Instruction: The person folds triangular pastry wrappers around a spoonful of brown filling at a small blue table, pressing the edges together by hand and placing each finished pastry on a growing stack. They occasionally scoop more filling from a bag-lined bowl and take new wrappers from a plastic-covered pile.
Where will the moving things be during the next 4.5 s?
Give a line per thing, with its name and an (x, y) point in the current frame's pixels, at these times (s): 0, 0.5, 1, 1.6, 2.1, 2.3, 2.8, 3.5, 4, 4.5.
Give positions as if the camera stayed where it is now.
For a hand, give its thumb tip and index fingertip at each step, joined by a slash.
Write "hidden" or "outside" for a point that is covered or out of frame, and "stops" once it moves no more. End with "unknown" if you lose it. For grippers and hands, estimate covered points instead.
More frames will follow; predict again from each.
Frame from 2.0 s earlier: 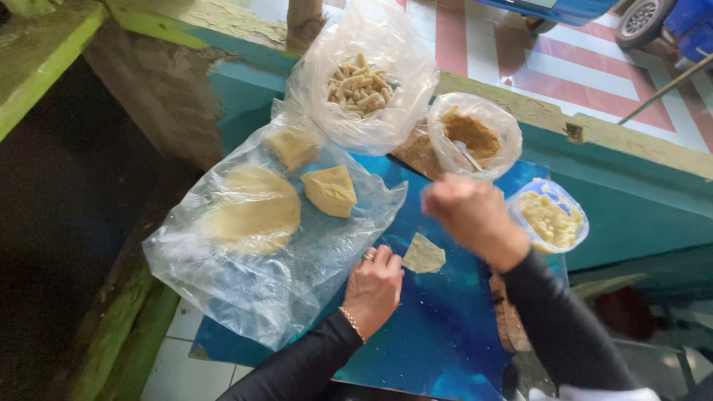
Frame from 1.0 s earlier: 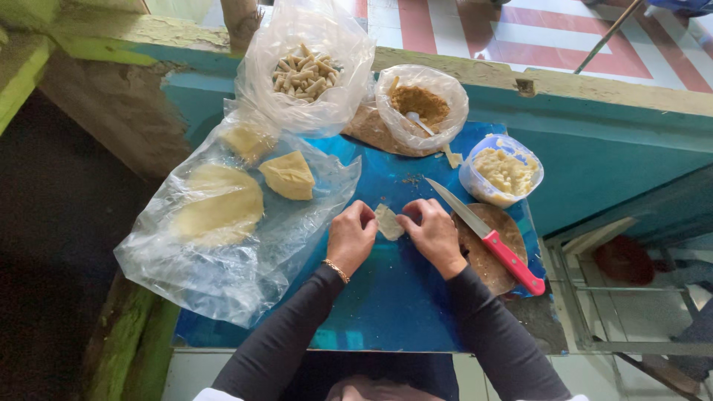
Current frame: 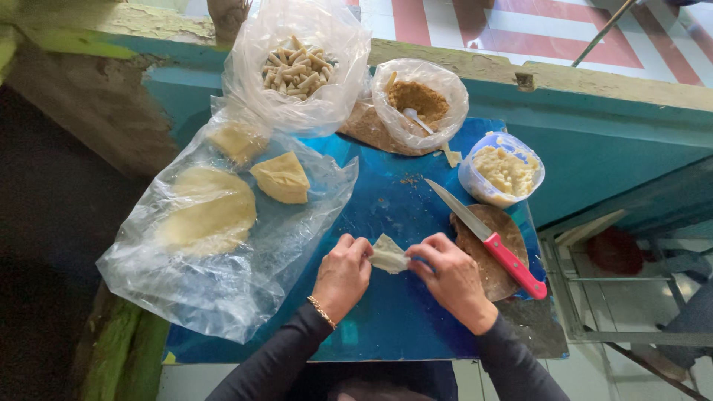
small white plastic spoon: (417, 120) (417, 120) (417, 120) (421, 117) (418, 119) (418, 120) (427, 101) (425, 105) (442, 115) (451, 120)
left hand: (367, 256)/(368, 252) (377, 275)/(375, 272) (378, 290)/(373, 285) (378, 284)/(372, 283) (375, 283)/(371, 283) (375, 284)/(371, 283) (374, 282)/(369, 281) (364, 276)/(361, 275) (365, 271)/(359, 272) (365, 268)/(360, 265)
right hand: (408, 263)/(409, 254) (404, 269)/(402, 263) (461, 201)/(456, 191) (431, 113)/(436, 111) (416, 117)/(427, 112) (421, 122)/(430, 118) (429, 96)/(436, 96) (433, 104)/(430, 114) (454, 113)/(449, 121) (462, 121)/(457, 127)

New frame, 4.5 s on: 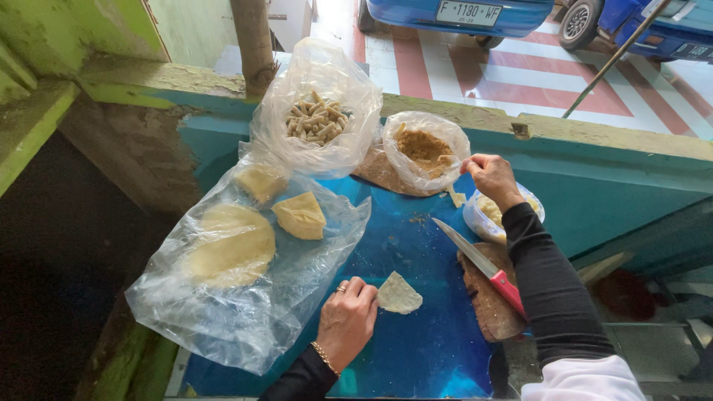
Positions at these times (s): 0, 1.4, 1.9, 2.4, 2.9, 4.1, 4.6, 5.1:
small white plastic spoon: (455, 164) (412, 297) (414, 299) (414, 301) (445, 250) (419, 160) stops
left hand: (376, 302)/(372, 299) (379, 296)/(372, 293) (380, 296)/(375, 294) (378, 295)/(374, 292) (380, 295)/(373, 292) (386, 298)/(383, 290) (391, 305)/(391, 303) (388, 288)/(386, 285)
right hand: (465, 164)/(460, 170) (424, 309)/(423, 299) (429, 313)/(428, 303) (436, 316)/(426, 301) (460, 263)/(457, 255) (412, 301)/(412, 295) (404, 310)/(402, 299) (396, 297)/(403, 286)

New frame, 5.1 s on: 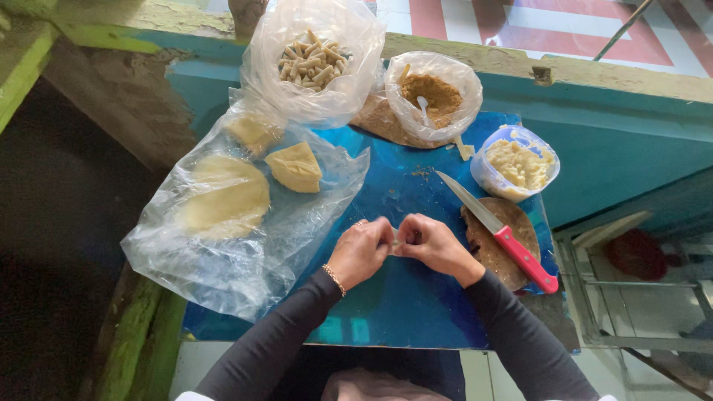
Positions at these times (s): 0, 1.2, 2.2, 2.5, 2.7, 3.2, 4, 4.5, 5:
triangular pastry wrapper: (396, 242) (395, 235) (393, 235) (393, 210) (393, 194) hidden hidden hidden hidden
thin stack of triangular wrappers: hidden hidden hidden hidden hidden hidden (313, 148) (343, 126) (383, 186)
left hand: (387, 243)/(385, 240) (392, 243)/(387, 242) (390, 238)/(390, 237) (377, 226)/(384, 220) (352, 256)/(360, 245) (286, 275)/(284, 264) (291, 177)/(294, 161) (308, 170)/(315, 159) (374, 194)/(395, 193)
right hand: (395, 252)/(403, 242) (398, 247)/(402, 241) (401, 246)/(396, 233) (389, 244)/(396, 209) (394, 203)/(394, 190) (295, 142)/(298, 130) (321, 142)/(323, 145) (351, 137)/(351, 129) (390, 201)/(394, 187)

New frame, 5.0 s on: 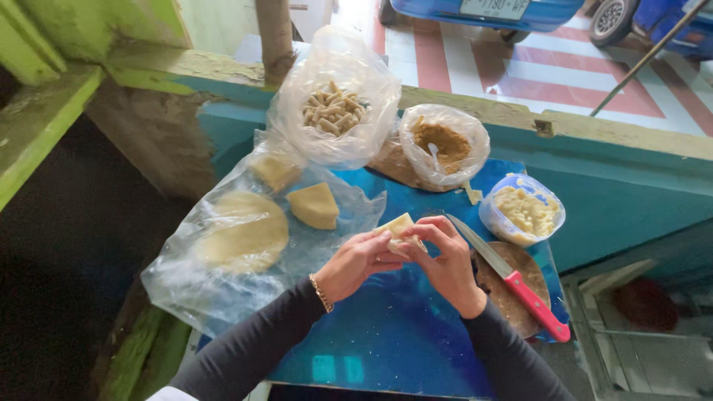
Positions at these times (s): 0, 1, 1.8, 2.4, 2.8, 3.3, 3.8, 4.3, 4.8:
thin stack of triangular wrappers: (397, 228) (384, 251) (364, 234) (392, 240) (394, 244) stops
triangular pastry wrapper: hidden hidden (431, 228) (396, 269) stops
left hand: (387, 236)/(407, 235) (389, 260)/(395, 263) (358, 229)/(367, 232) (376, 244)/(395, 241) (388, 259)/(404, 250) (388, 259)/(400, 256) (386, 260)/(392, 250) (394, 264)/(399, 244) (387, 260)/(394, 245)
right hand: (404, 244)/(408, 230) (393, 269)/(399, 256) (444, 233)/(439, 228) (423, 260)/(424, 252) (402, 257)/(401, 249) (405, 257)/(403, 253) (404, 260)/(401, 256) (403, 262)/(400, 259) (401, 255)/(402, 251)

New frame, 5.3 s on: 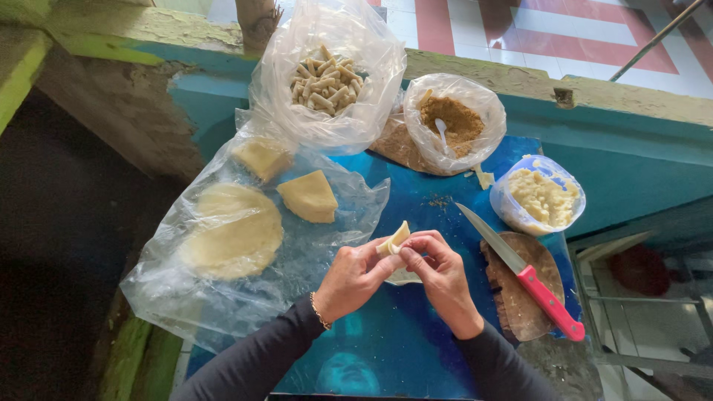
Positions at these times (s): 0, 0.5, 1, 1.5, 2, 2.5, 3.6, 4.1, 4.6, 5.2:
thin stack of triangular wrappers: (394, 239) (395, 242) (370, 215) (381, 224) (397, 242) (402, 255) (384, 235) (385, 236) (394, 248) (419, 305)
triangular pastry wrapper: hidden hidden (464, 263) (407, 278) (402, 289) stops
left hand: (395, 259)/(401, 238) (385, 258)/(392, 237) (355, 220)/(371, 211) (367, 226)/(382, 218) (388, 255)/(403, 241) (400, 263)/(409, 259) (373, 237)/(385, 228) (372, 236)/(386, 228) (380, 253)/(392, 245) (403, 318)/(418, 308)
right hand: (405, 253)/(401, 250) (405, 248)/(405, 243) (473, 253)/(478, 249) (400, 295)/(406, 290) (414, 289)/(423, 280) (418, 258)/(420, 250) (418, 308)/(420, 301) (397, 330)/(401, 314) (411, 325)/(411, 311) (440, 295)/(444, 277)

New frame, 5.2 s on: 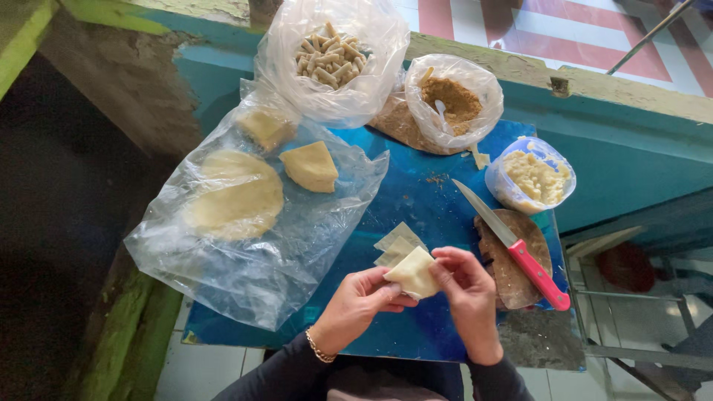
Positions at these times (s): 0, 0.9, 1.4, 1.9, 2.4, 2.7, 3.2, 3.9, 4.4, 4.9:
thin stack of triangular wrappers: (413, 273) (401, 282) (365, 241) (310, 221) stops
left hand: (398, 285)/(412, 278) (403, 295)/(403, 287) (349, 250)/(355, 246) (318, 246)/(309, 224) (388, 293)/(392, 278) (385, 294)/(394, 273) stops
right hand: (434, 265)/(439, 249) (414, 292)/(414, 287) (430, 276)/(425, 262) (534, 221)/(539, 203) (545, 213)/(543, 204) (476, 247)/(455, 230) (433, 273)/(398, 253) (426, 257)/(399, 234) (431, 240)/(402, 222) (435, 253)/(402, 239)

